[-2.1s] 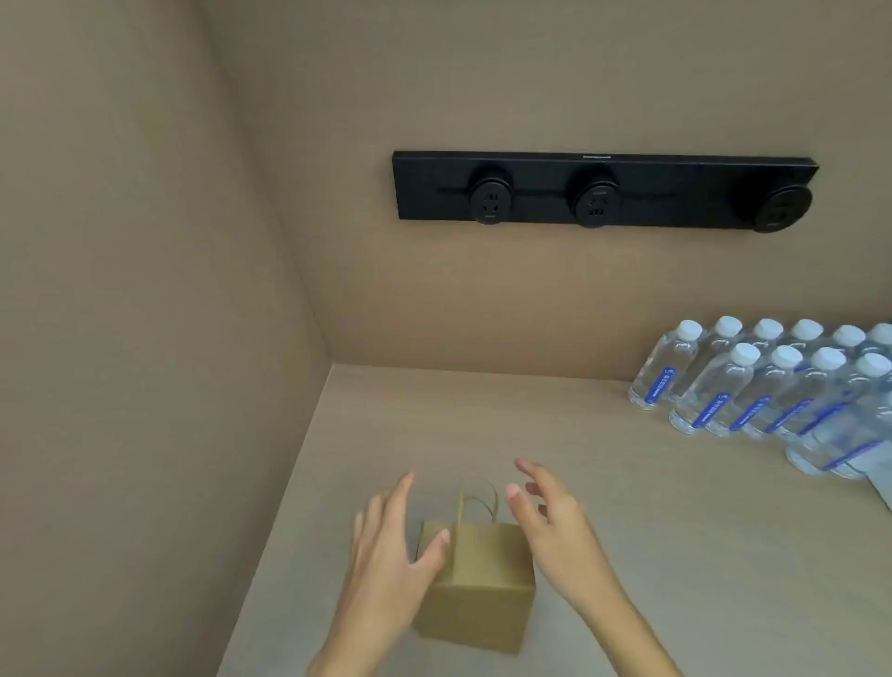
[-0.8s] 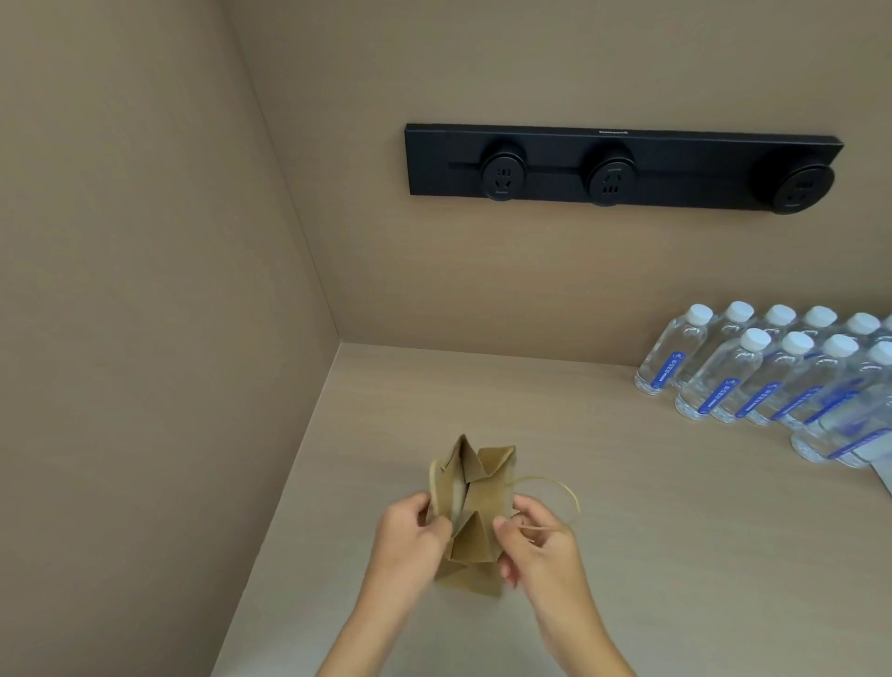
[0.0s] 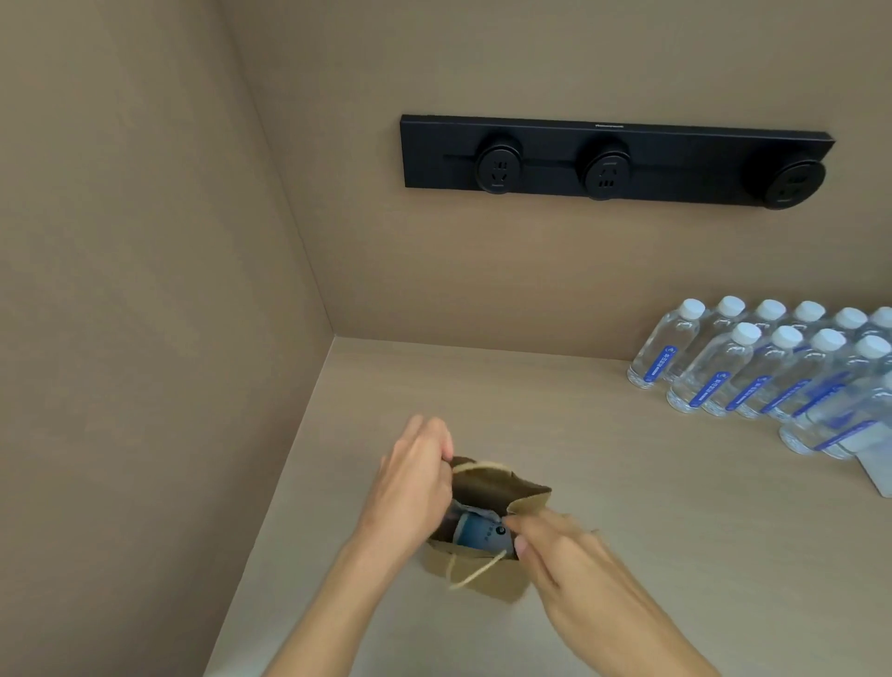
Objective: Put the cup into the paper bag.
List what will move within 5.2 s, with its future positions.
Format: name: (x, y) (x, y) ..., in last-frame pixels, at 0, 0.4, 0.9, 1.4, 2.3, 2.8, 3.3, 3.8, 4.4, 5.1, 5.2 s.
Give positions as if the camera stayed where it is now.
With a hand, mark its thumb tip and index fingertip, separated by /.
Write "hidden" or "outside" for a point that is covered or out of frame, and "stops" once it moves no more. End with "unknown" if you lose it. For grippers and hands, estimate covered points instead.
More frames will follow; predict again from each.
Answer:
brown paper bag with handles: (485, 533) (482, 539) (476, 536) (484, 511) (474, 518) (479, 517) (473, 517) (475, 521) (474, 539) (478, 557) (480, 557)
blue and white paper cup: (481, 532) (481, 532) (481, 532) (438, 536) (438, 543) (438, 546) stops
left hand: (428, 468)/(449, 462) (455, 497)/(442, 492) (404, 543)/(438, 476) (408, 532)/(437, 467) (401, 525)/(429, 462) (405, 521)/(428, 481) (404, 522)/(431, 475) (414, 523)/(444, 468) (402, 528)/(434, 470) (392, 540)/(424, 490) (393, 540)/(424, 490)
right hand: (511, 538)/(492, 504) (501, 523)/(528, 540) (553, 548)/(544, 562) (490, 552)/(489, 554) (462, 561)/(452, 573) (462, 545)/(465, 536) (437, 557)/(439, 561) (466, 548)/(468, 553) (422, 586)/(424, 592) (499, 605)/(512, 615) unknown

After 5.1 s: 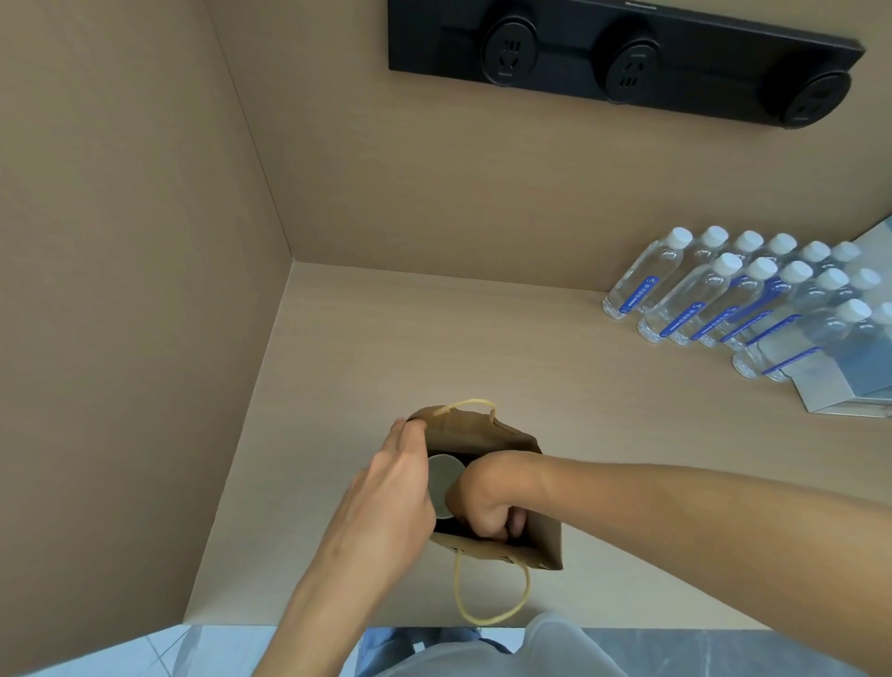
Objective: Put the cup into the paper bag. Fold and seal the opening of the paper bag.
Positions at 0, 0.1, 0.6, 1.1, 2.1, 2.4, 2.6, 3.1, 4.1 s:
brown paper bag with handles: (491, 489) (492, 488) (490, 467) (480, 450) (473, 451) (468, 457) (465, 468) (468, 499) (467, 498)
blue and white paper cup: (447, 484) (447, 483) (448, 478) (436, 467) (460, 453) (460, 453) hidden hidden hidden
left hand: (396, 477)/(426, 424) (397, 476)/(426, 424) (414, 466)/(451, 402) (423, 447)/(453, 391) (444, 499)/(419, 454) (450, 475)/(440, 436) (432, 459)/(446, 436) (441, 437)/(429, 439) (437, 489)/(423, 497)

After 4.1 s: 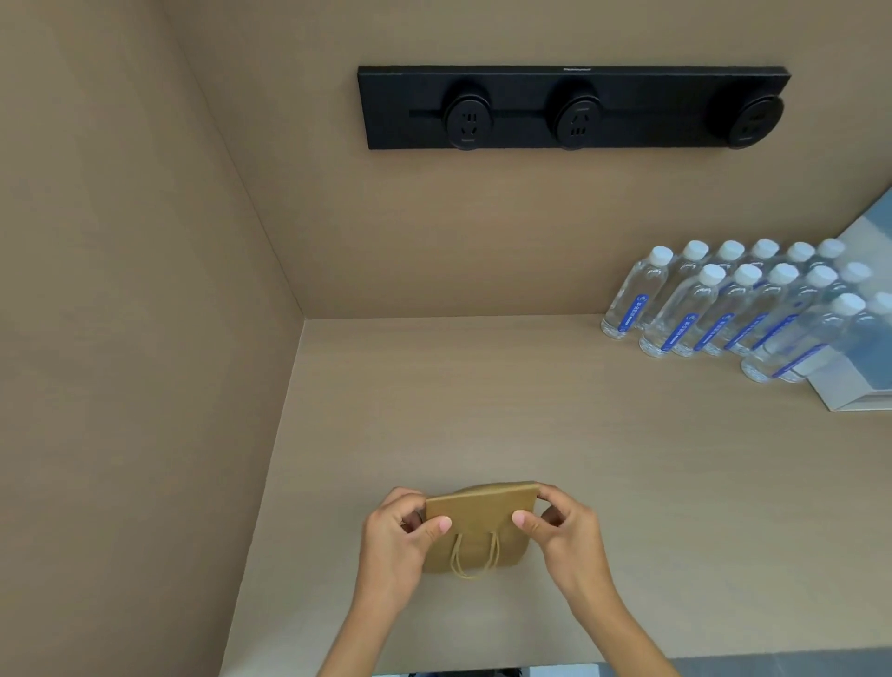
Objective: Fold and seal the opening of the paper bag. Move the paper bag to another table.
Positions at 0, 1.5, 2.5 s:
brown paper bag with handles: (478, 529) outside outside
left hand: (449, 522)/(435, 531) outside outside
right hand: (513, 512)/(511, 488) outside outside

